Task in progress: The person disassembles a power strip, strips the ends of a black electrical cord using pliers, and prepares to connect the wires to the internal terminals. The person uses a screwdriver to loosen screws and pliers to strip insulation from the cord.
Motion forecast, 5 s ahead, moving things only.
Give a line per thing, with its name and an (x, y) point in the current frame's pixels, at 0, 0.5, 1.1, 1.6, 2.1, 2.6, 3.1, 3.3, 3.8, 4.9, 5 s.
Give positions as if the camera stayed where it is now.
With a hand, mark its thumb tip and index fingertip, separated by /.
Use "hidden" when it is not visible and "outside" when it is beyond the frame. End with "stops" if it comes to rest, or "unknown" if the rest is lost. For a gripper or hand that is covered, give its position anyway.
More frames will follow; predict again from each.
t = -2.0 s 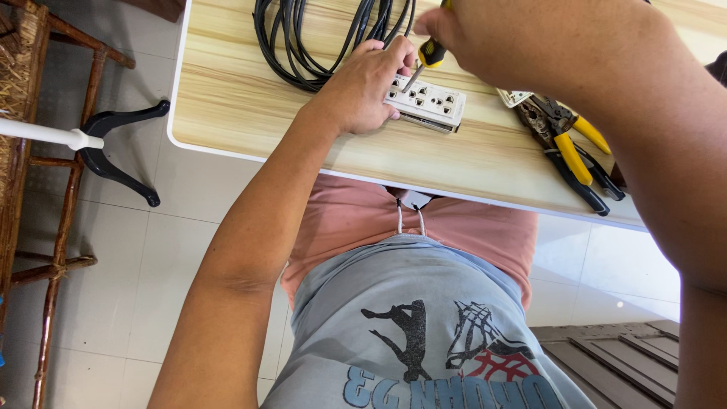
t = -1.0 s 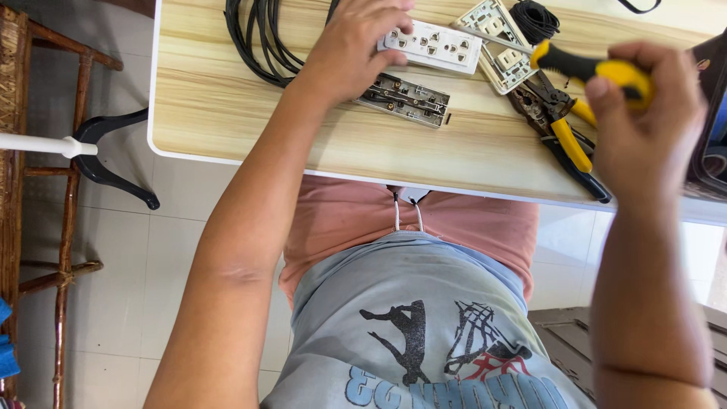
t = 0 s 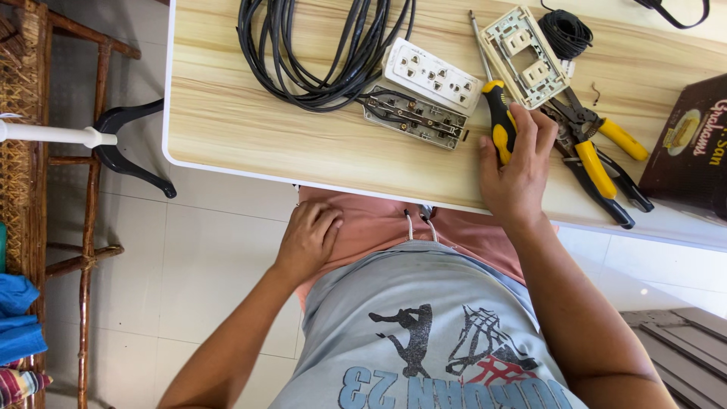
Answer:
yellow and black screwdriver: (494, 94) (475, 99) stops
grey power strip base with metal terminals: (415, 118) (415, 118) (415, 118) (421, 133) (416, 138) (428, 147) (423, 158) stops
coiled black electrical cord: (321, 45) (321, 45) (321, 45) (321, 45) (299, 57) (273, 45) (269, 61) stops
left hand: (340, 222)/(337, 211) (324, 228)/(333, 220) (383, 150)/(372, 111) (398, 152)/(380, 111) (315, 103)/(334, 86) (339, 114)/(346, 102) (405, 179)/(414, 126) (405, 177)/(413, 134) (406, 172)/(405, 144) (409, 137)/(400, 132) (408, 135)/(399, 133)
right hand: (487, 142)/(515, 108) (486, 148)/(510, 115) (481, 148)/(502, 119) (477, 147)/(490, 114) (432, 169)/(458, 139) (443, 179)/(465, 142) (456, 167)/(480, 137) (468, 151)/(493, 130) stops

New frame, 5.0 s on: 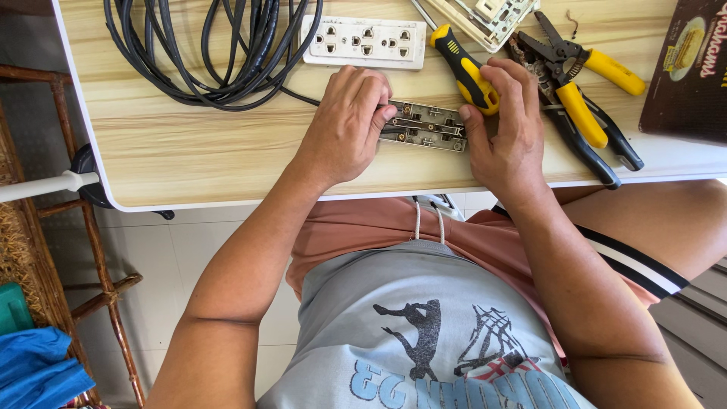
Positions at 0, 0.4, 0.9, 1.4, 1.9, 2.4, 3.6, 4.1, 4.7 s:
yellow and black screwdriver: (444, 39) (444, 39) (430, 52) (560, 54) (567, 58) (547, 100) (513, 104) (376, 210) (339, 226)
left hand: (394, 104)/(383, 104) (398, 100)/(386, 102) (389, 101)/(384, 99) (334, 98)/(341, 79) (290, 95)/(288, 87) (392, 98)/(386, 91) (411, 154)/(403, 99) stops
right hand: (466, 105)/(486, 76) (464, 105)/(486, 76) (490, 86)/(494, 61) (701, 40)/(684, 34) (698, 38)/(686, 34) (693, 61)/(676, 52) (639, 48)/(641, 42) (537, 88)/(544, 72) (486, 104)/(518, 82)

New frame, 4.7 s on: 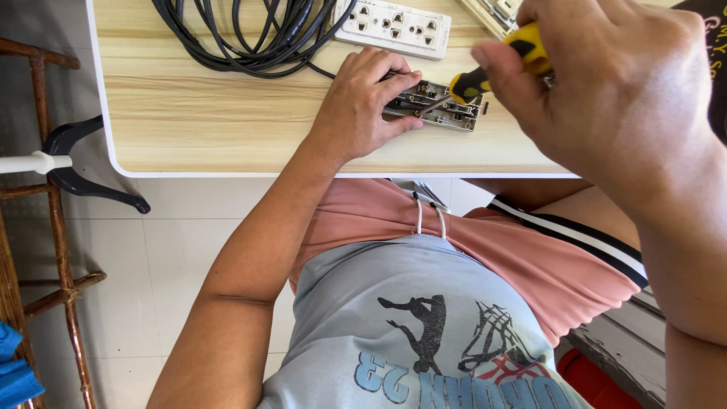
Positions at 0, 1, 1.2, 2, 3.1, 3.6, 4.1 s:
yellow and black screwdriver: (466, 86) (459, 74) (460, 74) hidden (490, 62) (486, 53) (482, 43)
grey power strip base with metal terminals: (427, 105) (413, 103) (412, 104) (431, 101) stops
left hand: (418, 132)/(419, 79) (418, 128)/(416, 78) (418, 128)/(413, 82) (364, 98)/(370, 52) (410, 112)/(411, 77) (413, 110)/(406, 91) (412, 111)/(407, 90)
right hand: (517, 68)/(550, 47) (476, 145)/(464, 95) (481, 139)/(430, 80) unknown

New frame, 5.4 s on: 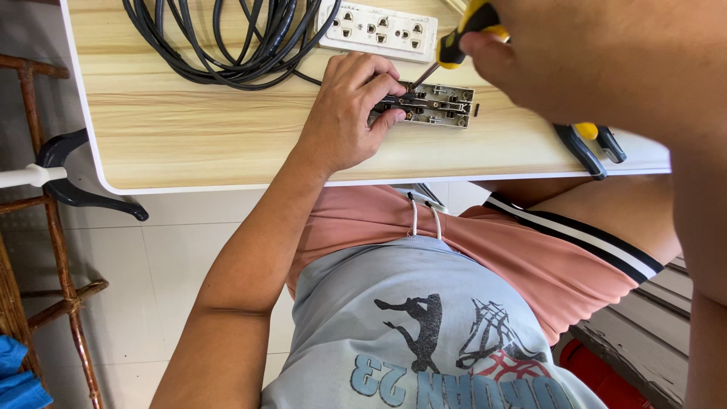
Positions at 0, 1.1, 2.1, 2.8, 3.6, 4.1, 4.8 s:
yellow and black screwdriver: (452, 49) (452, 45) (473, 38) (502, 52) (473, 43) stops
left hand: (404, 117)/(398, 95) (404, 114)/(396, 91) (366, 63)/(366, 70) (399, 122)/(386, 101) (398, 108)/(391, 95) (393, 97)/(392, 91) (397, 98)/(387, 96)
right hand: (471, 42)/(517, 25) (454, 28)/(474, 30) (527, 40)/(503, 16) (515, 91)/(529, 68) (458, 109)/(475, 79) (445, 112)/(459, 91) (445, 110)/(458, 92)

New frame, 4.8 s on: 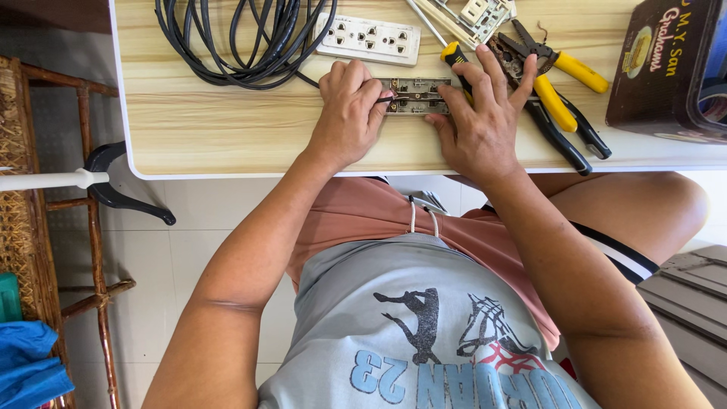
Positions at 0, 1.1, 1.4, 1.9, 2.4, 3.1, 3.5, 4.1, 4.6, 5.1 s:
yellow and black screwdriver: (452, 53) (452, 53) (452, 53) (452, 53) (452, 53) (485, 13) (444, 56) (429, 69) (413, 74) (422, 75)
grey power strip base with metal terminals: (410, 97) (393, 89) (392, 88) (393, 90) (400, 93) stops
left hand: (389, 104)/(379, 102) (386, 112)/(376, 104) (387, 101)/(377, 97) (387, 112)/(376, 105) (381, 117)/(370, 107) (376, 116)/(366, 109) (378, 115)/(366, 108) (379, 114)/(366, 107) (378, 112)/(367, 104) (377, 97)/(371, 87)
right hand: (431, 115)/(443, 98) (401, 114)/(401, 95) (401, 111)/(400, 98) (404, 114)/(405, 104) (424, 106)/(436, 90) (542, 31)/(561, 9) (502, 54)/(528, 7) (477, 65)/(491, 20) (432, 82)/(426, 57) (453, 97)/(439, 71)

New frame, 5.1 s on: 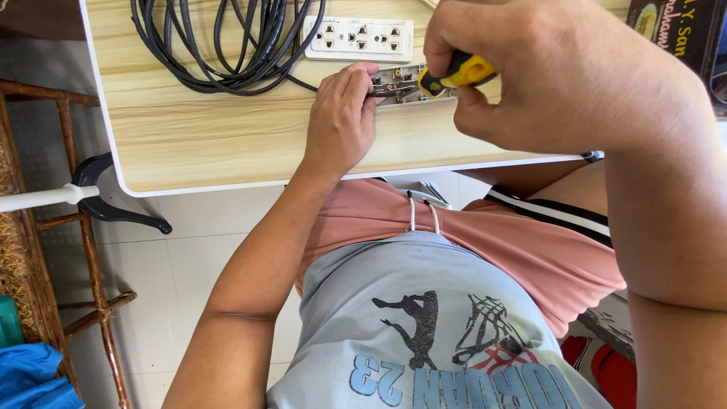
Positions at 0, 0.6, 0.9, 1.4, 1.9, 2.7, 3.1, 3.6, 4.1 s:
yellow and black screwdriver: (433, 82) (446, 77) (452, 76) (525, 21) (452, 5) (472, 0) stops
coiled black electrical cord: (224, 36) (224, 35) (223, 35) (231, 36) (222, 38) (226, 23) (235, 22) (251, 26) (248, 48)
yellow-handled wire stripper: (524, 50) (524, 50) (524, 50) (524, 50) (524, 50) (524, 50) (567, 34) (669, 25) (440, 75)
cream wall outlet plate: (454, 3) (454, 3) (454, 3) (454, 3) outside outside stops
left hand: (377, 94)/(370, 85) (377, 90)/(372, 83) (368, 82)/(364, 76) (326, 67)/(330, 76) (320, 76)/(326, 75) (294, 85)/(310, 99) (316, 72)/(344, 82) (346, 66)/(357, 72) (344, 73)/(340, 70)
right hand: (462, 95)/(447, 70) (462, 77)/(472, 17) (512, 75)/(469, 63) (559, 62)/(579, 32) (470, 62)/(475, 32) (550, 111)/(559, 98) (552, 84)/(578, 61) (655, 51)/(659, 42) (478, 152)/(478, 88)

